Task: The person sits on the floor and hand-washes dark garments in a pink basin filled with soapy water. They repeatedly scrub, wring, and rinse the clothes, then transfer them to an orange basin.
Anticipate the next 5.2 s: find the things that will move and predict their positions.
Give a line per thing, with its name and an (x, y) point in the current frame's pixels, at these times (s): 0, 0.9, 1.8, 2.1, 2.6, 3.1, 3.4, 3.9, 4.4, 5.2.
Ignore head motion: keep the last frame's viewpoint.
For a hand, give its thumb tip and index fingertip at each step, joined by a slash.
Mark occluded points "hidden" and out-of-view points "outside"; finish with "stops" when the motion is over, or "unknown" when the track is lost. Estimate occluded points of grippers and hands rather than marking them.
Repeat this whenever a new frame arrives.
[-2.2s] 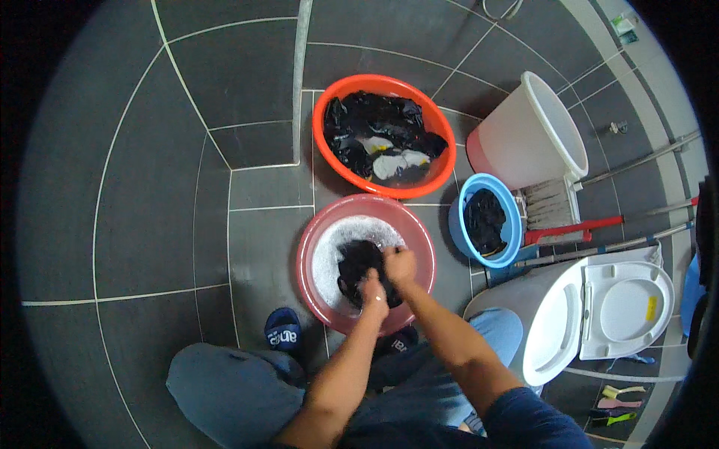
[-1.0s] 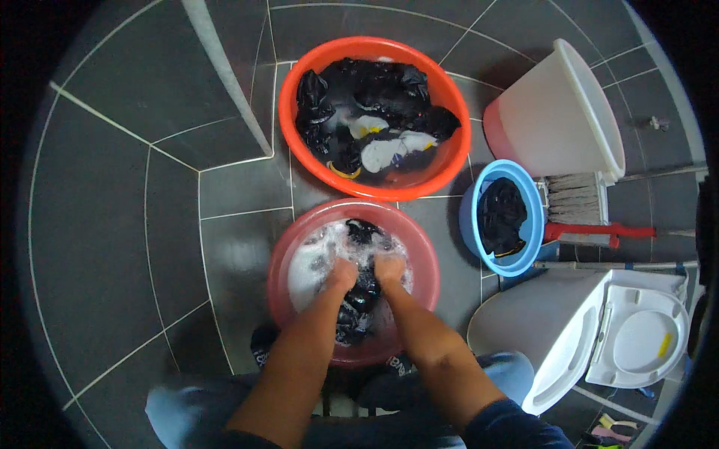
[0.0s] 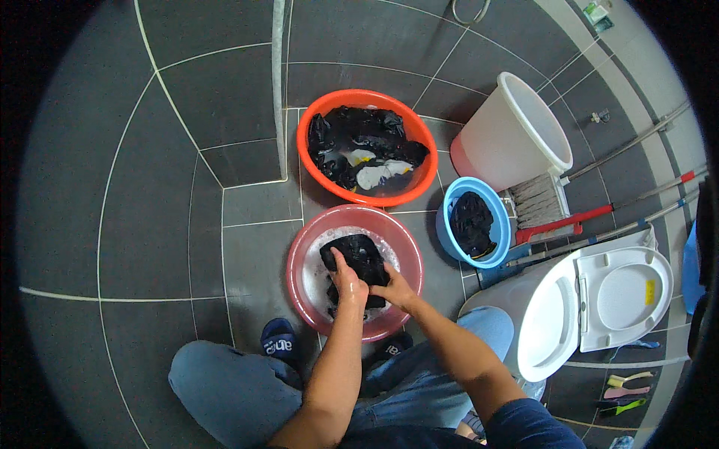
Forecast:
wet black garment: (359, 263) (362, 281) (359, 277) (360, 282) (359, 280) (359, 273) (360, 283) (366, 280) (349, 263) (335, 281)
left hand: (332, 248)/(339, 249) (378, 256)/(385, 262) (385, 267)/(391, 271) (356, 249)/(367, 253) (377, 242)/(382, 256) (357, 263)/(367, 266) (375, 274)/(387, 272) (356, 260)/(362, 265) (353, 263)/(343, 241) (349, 263)/(333, 259)
right hand: (369, 284)/(370, 271) (403, 247)/(404, 256) (395, 255)/(398, 260) (365, 276)/(372, 276) (394, 243)/(397, 240) (390, 261)/(397, 248) (385, 266)/(399, 264) (386, 263)/(395, 263) (366, 263)/(385, 254) (357, 266)/(361, 267)

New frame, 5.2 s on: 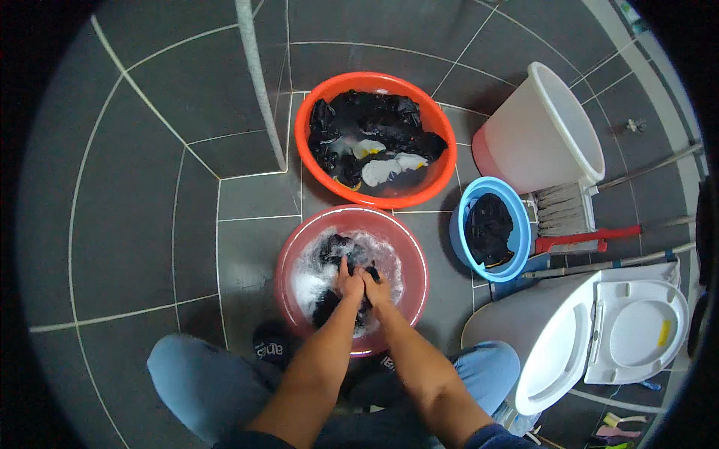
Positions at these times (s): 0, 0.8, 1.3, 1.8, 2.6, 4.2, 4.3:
wet black garment: (343, 283) (382, 286) (360, 279) (371, 292) (372, 292) (377, 292) (386, 291)
left hand: (359, 264)/(344, 257) (377, 272)/(379, 269) (393, 281)/(389, 271) (342, 278)/(347, 277) (357, 242)/(360, 243) (364, 264)/(366, 264) (372, 266)/(375, 267)
right hand: (366, 271)/(372, 271) (395, 260)/(404, 262) (433, 268)/(409, 275) (381, 296)/(377, 269) (406, 273)/(388, 265) (368, 281)/(380, 282) (379, 273)/(389, 276)

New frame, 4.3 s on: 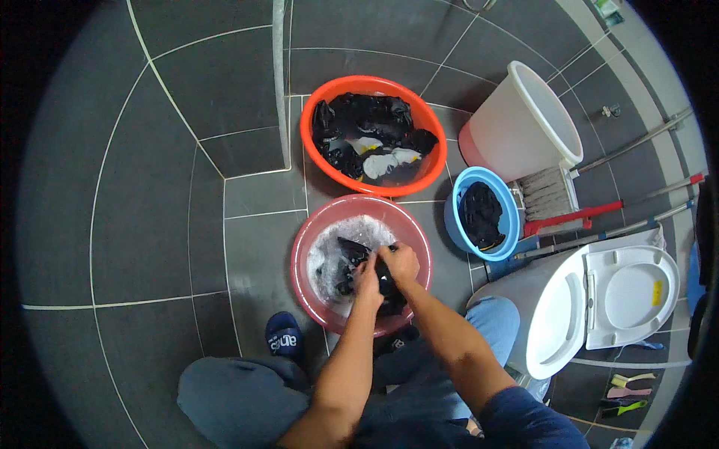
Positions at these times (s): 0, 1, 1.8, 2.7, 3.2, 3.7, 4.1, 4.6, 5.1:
wet black garment: (373, 276) (351, 278) (356, 270) (366, 277) (368, 265) (363, 284) (318, 285) (348, 277) (360, 265)
left hand: (356, 254)/(358, 256) (336, 256)/(337, 251) (328, 248)/(325, 248) (352, 249)/(352, 253) (378, 246)/(376, 254) (362, 258)/(359, 256) (358, 260)/(367, 256) (340, 255)/(347, 253) (345, 233)/(350, 230)
right hand: (366, 258)/(374, 261) (344, 299)/(347, 287) (368, 249)/(389, 242) (362, 259)/(369, 260) (395, 226)/(372, 238) (375, 243)/(373, 246) (372, 272)/(378, 271) (355, 255)/(358, 257) (381, 257)/(376, 258)

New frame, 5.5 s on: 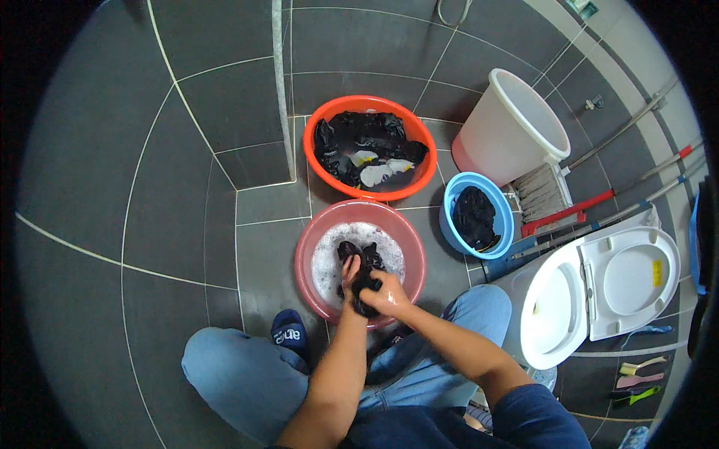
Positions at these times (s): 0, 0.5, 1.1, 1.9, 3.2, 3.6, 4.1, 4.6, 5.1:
wet black garment: (362, 275) (369, 262) (374, 291) (365, 271) (373, 275) (354, 280) (356, 282) (362, 273) (359, 271)
left hand: (351, 257)/(360, 254) (343, 239)/(335, 233) (366, 276)/(361, 276) (360, 250)/(364, 250) (366, 250)/(372, 252) (365, 260)/(372, 260) (360, 257)/(366, 258) (357, 259)/(343, 246) (354, 251)/(346, 248)
right hand: (366, 286)/(372, 279) (390, 243)/(395, 243) (372, 272)/(383, 256) (376, 251)/(385, 254) (385, 250)/(391, 253) (378, 260)/(384, 264) (375, 255)/(379, 259) (372, 263)/(383, 260) (378, 257)/(377, 257)

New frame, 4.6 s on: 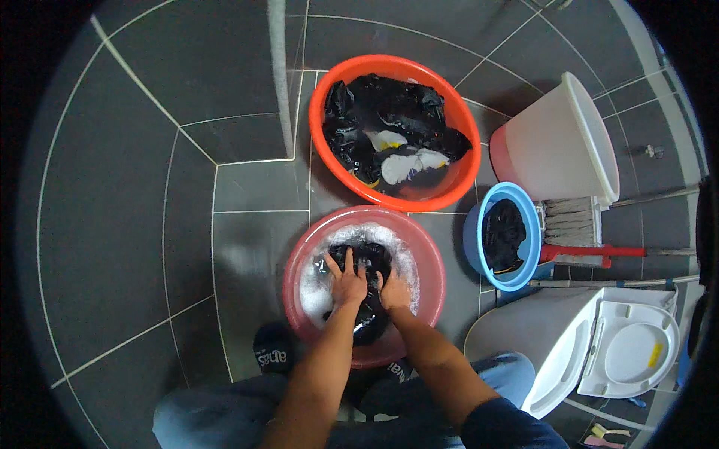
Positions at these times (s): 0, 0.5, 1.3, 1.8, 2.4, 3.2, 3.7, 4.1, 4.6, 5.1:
wet black garment: (366, 286) (363, 286) (368, 301) (364, 303) (369, 297) (354, 301) (368, 297) (343, 306) (373, 301) (367, 285)
left hand: (363, 271)/(347, 251) (361, 263)/(350, 255) (398, 274)/(396, 270) (383, 274)/(393, 272) (391, 274)/(398, 274) (368, 272)/(372, 278) (406, 307)/(403, 314) (363, 277)/(365, 275) (401, 272)/(399, 281) (365, 294)/(362, 265)
right hand: (379, 275)/(393, 269) (388, 272)/(387, 270) (422, 272)/(426, 269) (395, 299)/(403, 299) (418, 268)/(414, 269) (384, 287)/(383, 285) (396, 284)/(393, 281) (372, 325)/(386, 319) (431, 273)/(393, 281) (382, 293)/(395, 268)

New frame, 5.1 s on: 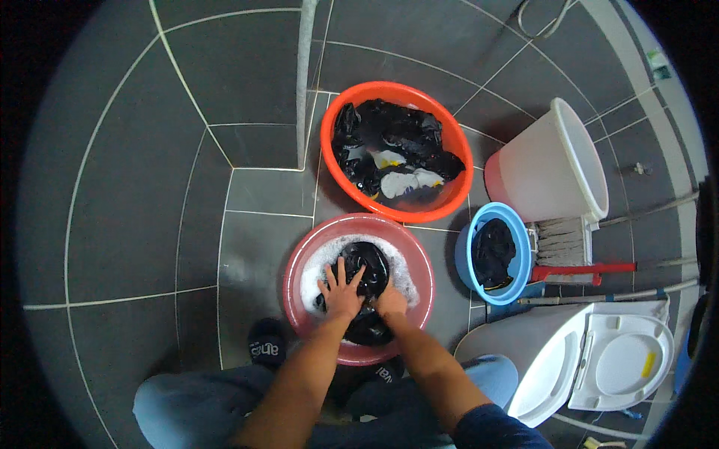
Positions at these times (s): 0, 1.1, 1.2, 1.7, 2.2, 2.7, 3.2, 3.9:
wet black garment: (363, 290) (335, 288) (388, 300) (360, 292) (361, 306) (359, 284) (352, 313) (345, 292)
left hand: (360, 297)/(360, 270) (367, 277)/(360, 267) (368, 280)/(367, 275) (363, 288)/(350, 258) (353, 303)/(352, 271) (353, 283)/(350, 277) (350, 283)/(357, 278) (328, 267)/(323, 258)
right hand: (377, 299)/(391, 277) (370, 311)/(384, 309) (384, 291)/(393, 300) (373, 285)/(396, 273) (365, 304)/(381, 300) (380, 275)/(383, 267) (380, 316)/(364, 311) (388, 270)/(380, 266)

